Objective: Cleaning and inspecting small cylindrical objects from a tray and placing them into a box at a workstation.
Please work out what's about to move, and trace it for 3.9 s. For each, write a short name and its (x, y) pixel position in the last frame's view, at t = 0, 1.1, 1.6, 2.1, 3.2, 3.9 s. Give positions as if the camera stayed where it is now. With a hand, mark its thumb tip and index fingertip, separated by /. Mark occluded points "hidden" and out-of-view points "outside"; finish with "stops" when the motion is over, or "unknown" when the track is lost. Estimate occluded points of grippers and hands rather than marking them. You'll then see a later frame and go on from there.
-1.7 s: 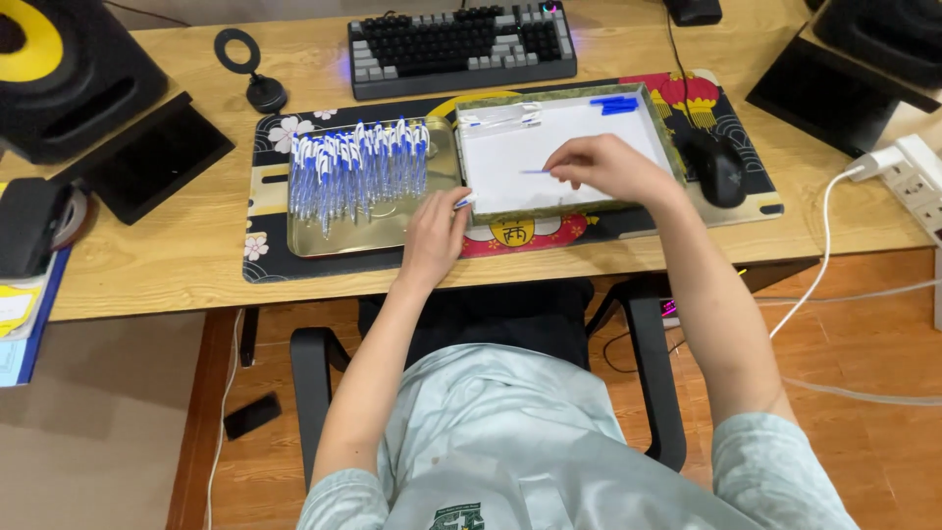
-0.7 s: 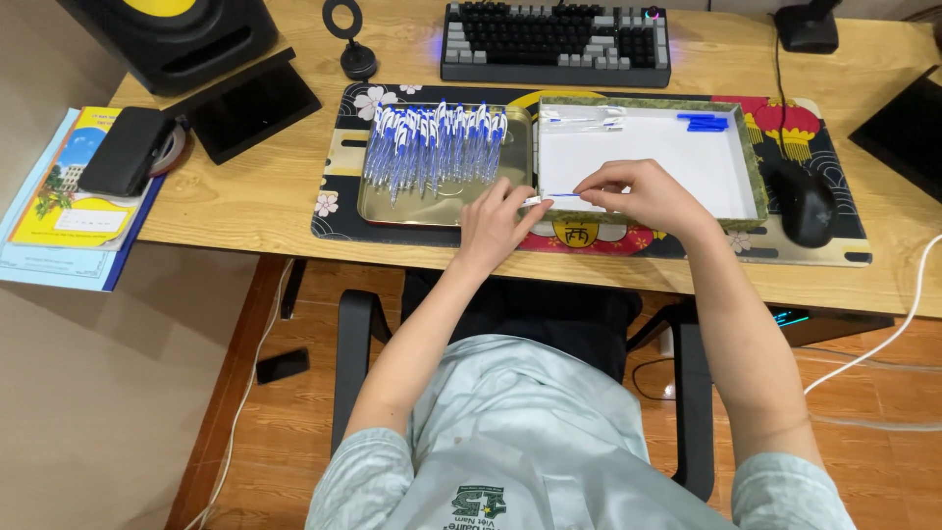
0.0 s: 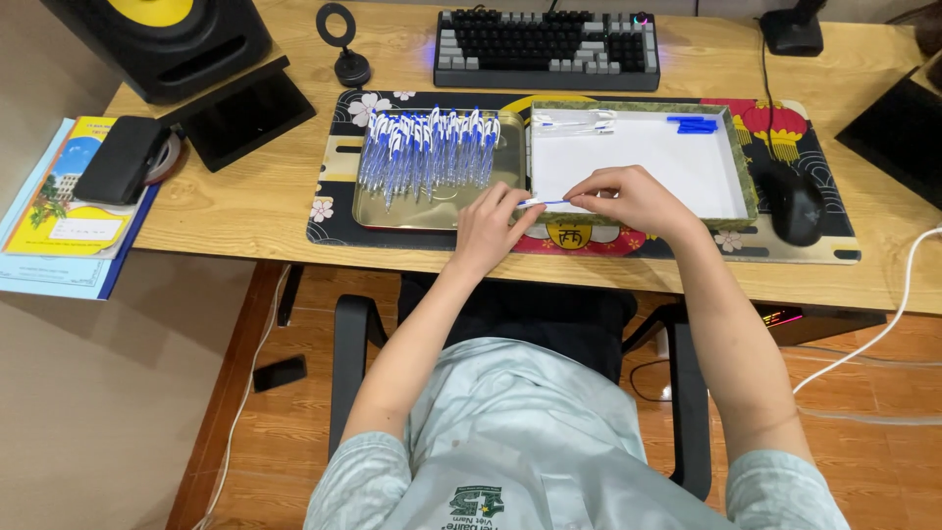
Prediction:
thin blue ink refill: (556, 202) (580, 193) hidden hidden hidden hidden
blue pen plunger: (696, 131) (696, 131) (696, 131) (696, 131) (680, 134) (631, 183)
left hand: (543, 209)/(528, 202) (541, 212)/(540, 200) (531, 204)/(533, 182) (533, 207)/(536, 187) (525, 206)/(528, 189) (531, 216)/(540, 197)
right hand: (572, 203)/(565, 199) (567, 204)/(559, 183) (783, 164)/(770, 170) (788, 173)/(804, 161) (680, 145)/(677, 146) (631, 187)/(627, 181)

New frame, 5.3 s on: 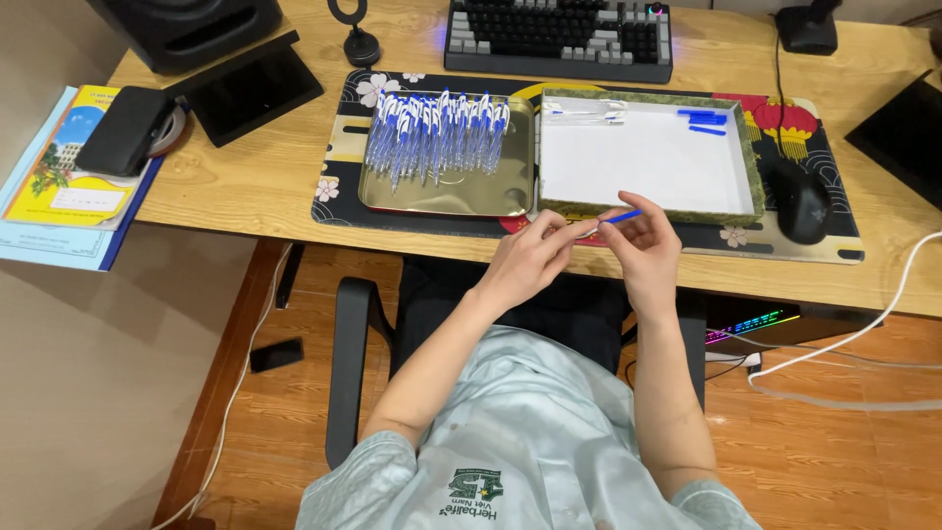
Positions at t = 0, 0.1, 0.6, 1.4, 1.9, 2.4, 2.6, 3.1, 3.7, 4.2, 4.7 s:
clear pen barrel with white clip: (577, 234) (578, 234) (584, 234) (566, 229) (559, 202) (547, 197) (547, 191) (556, 169) (564, 173) (496, 129) hidden
blue pen plunger: (621, 218) (621, 217) (628, 217) (587, 227) hidden hidden hidden hidden hidden hidden hidden
left hand: (567, 245)/(594, 227) (567, 244)/(594, 225) (572, 246)/(598, 227) (566, 231)/(581, 207) (551, 208)/(552, 196) (546, 202)/(536, 172) (549, 196)/(540, 169) (553, 180)/(557, 164) (559, 182)/(559, 159) (489, 152)/(489, 131) (463, 128)/(470, 120)
right hand: (600, 227)/(624, 188) (601, 226)/(632, 190) (608, 223)/(633, 192) (597, 227)/(591, 208) (595, 217)/(595, 200) (589, 220)/(586, 192) (585, 222)/(588, 184) (638, 195)/(673, 153) (608, 192)/(603, 157) (627, 198)/(631, 170) (623, 193)/(633, 167)

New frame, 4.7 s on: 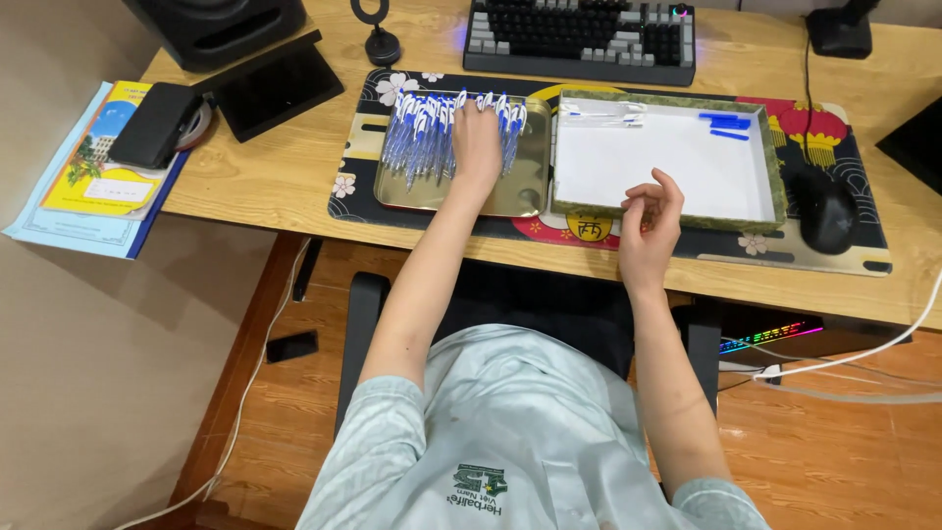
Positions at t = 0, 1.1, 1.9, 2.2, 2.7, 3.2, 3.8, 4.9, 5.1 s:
clear pen barrel with white clip: hidden (614, 118) (541, 137) (541, 166) (540, 163) (544, 167) (546, 178) stops
left hand: (481, 131)/(488, 123) (592, 125)/(597, 120) (529, 163)/(540, 144) (529, 187)/(538, 170) (529, 186)/(536, 169) (534, 190)/(540, 174) (545, 192)/(544, 182) stops
right hand: (639, 200)/(649, 175) (638, 202)/(642, 179) (566, 197)/(563, 170) (558, 200)/(558, 183) (560, 194)/(559, 176) (591, 160)/(593, 135) (578, 158)/(579, 152) (567, 168)/(565, 155) (570, 171)/(566, 151)

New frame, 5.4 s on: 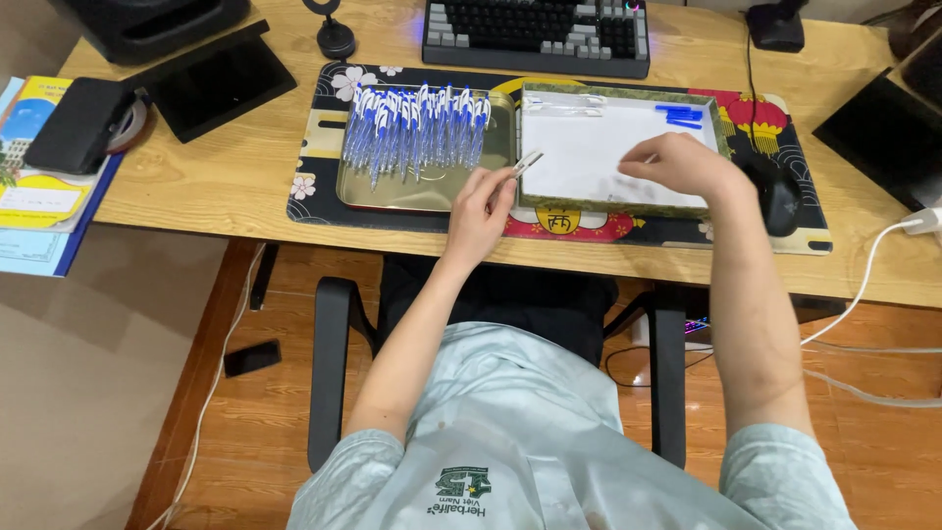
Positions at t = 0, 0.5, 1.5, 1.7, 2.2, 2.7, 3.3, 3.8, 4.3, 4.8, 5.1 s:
clear pen barrel with white clip: (517, 169) (518, 165) (566, 148) (560, 157) (549, 159) (548, 162) (549, 162) (555, 163) (549, 165) (552, 164) (543, 164)
thin blue ink refill: hidden (662, 202) (657, 151) (662, 142) (650, 122) (655, 119) (649, 117) (637, 127) (556, 163) hidden hidden
blue pen plunger: (684, 124) (684, 124) (684, 124) (684, 124) hidden hidden hidden hidden hidden (669, 137) (671, 126)
left hand: (513, 184)/(516, 173) (510, 182)/(515, 168) (566, 156)/(571, 140) (562, 168)/(562, 154) (551, 166)/(553, 156) (549, 170)/(552, 159) (551, 167)/(553, 157) (556, 170)/(558, 159) (552, 168)/(553, 156) stops
right hand: (619, 171)/(622, 165) (683, 199)/(676, 202) (662, 157)/(644, 142) (652, 141)/(647, 129) (649, 122)/(658, 114) (654, 117)/(660, 102) (644, 120)/(648, 109) (636, 125)/(640, 124) (676, 118)/(668, 124) (676, 133)/(669, 136) (666, 134)/(660, 132)

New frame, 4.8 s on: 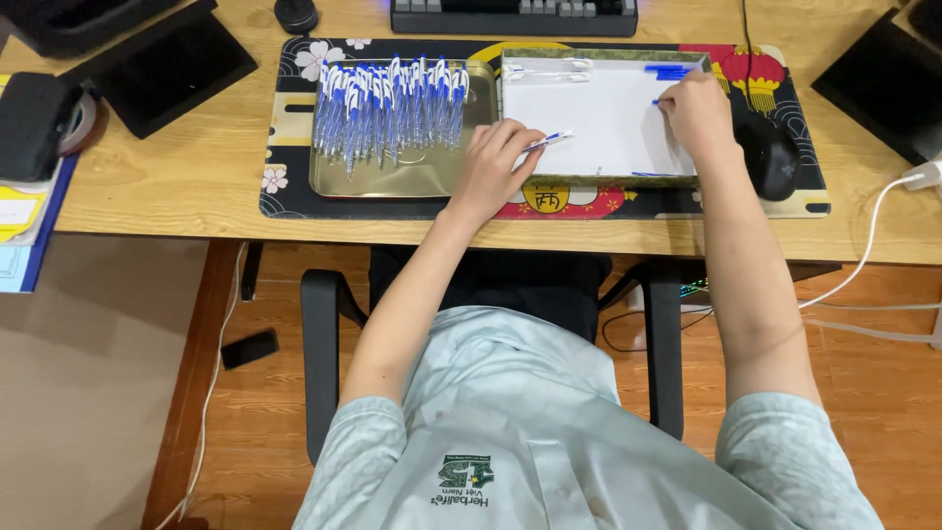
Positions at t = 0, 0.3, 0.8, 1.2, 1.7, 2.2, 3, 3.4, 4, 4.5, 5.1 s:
clear pen barrel with white clip: (539, 143) (529, 143) (520, 143) (537, 152) (537, 158) (534, 155) (518, 164) (516, 170) (516, 160) (520, 169) (512, 149)
blue pen plunger: (662, 102) (665, 92) (625, 125) (605, 130) (600, 132) (580, 138) (551, 159) (551, 165) hidden hidden hidden
left hand: (539, 151)/(541, 138) (533, 149)/(535, 138) (521, 149)/(524, 138) (535, 153)/(540, 145) (540, 159)/(546, 150) (532, 156)/(536, 150) (512, 169)/(513, 161) (512, 172)/(514, 167) (514, 170)/(516, 160) (521, 175)/(516, 170) (513, 156)/(512, 147)
right hand: (670, 98)/(662, 101) (660, 102)/(653, 99) (634, 124)/(624, 115) (611, 124)/(602, 116) (598, 131)/(591, 124) (603, 144)/(590, 122) (571, 192)/(568, 149) (568, 191)/(551, 168) (575, 188)/(566, 158) (570, 192)/(558, 163) (562, 194)/(551, 163)

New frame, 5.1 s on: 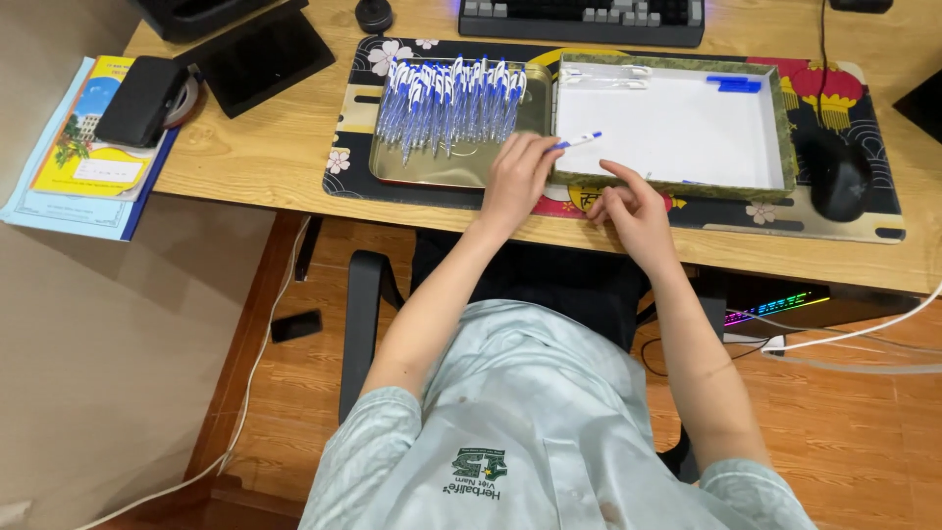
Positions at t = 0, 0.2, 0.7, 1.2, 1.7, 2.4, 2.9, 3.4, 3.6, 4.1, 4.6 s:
clear pen barrel with white clip: (561, 146) (541, 102) (522, 80) (529, 86) (536, 92) stops
clear pen barrel with white clip: (611, 84) (611, 84) (611, 84) (611, 84) (611, 84) (611, 84) (611, 84) (627, 95) (623, 110) (567, 114) (558, 163)
left hand: (561, 152)/(560, 144) (547, 111)/(541, 106) (538, 96)/(524, 83) (529, 87)/(529, 70) (589, 92)/(601, 85) (592, 87)/(610, 73) (595, 87)/(616, 72) (593, 96)/(614, 80) (612, 105)/(614, 105) (572, 122)/(581, 102) (545, 173)/(560, 160)
right hand: (605, 191)/(598, 161) (605, 191)/(592, 172) (601, 195)/(582, 189) (602, 196)/(583, 191) (602, 196)/(583, 191) (600, 196)/(581, 190) (602, 195)/(582, 190) (602, 197)/(583, 190) (601, 197)/(583, 191) (653, 145)/(635, 147) (582, 160)/(569, 140)

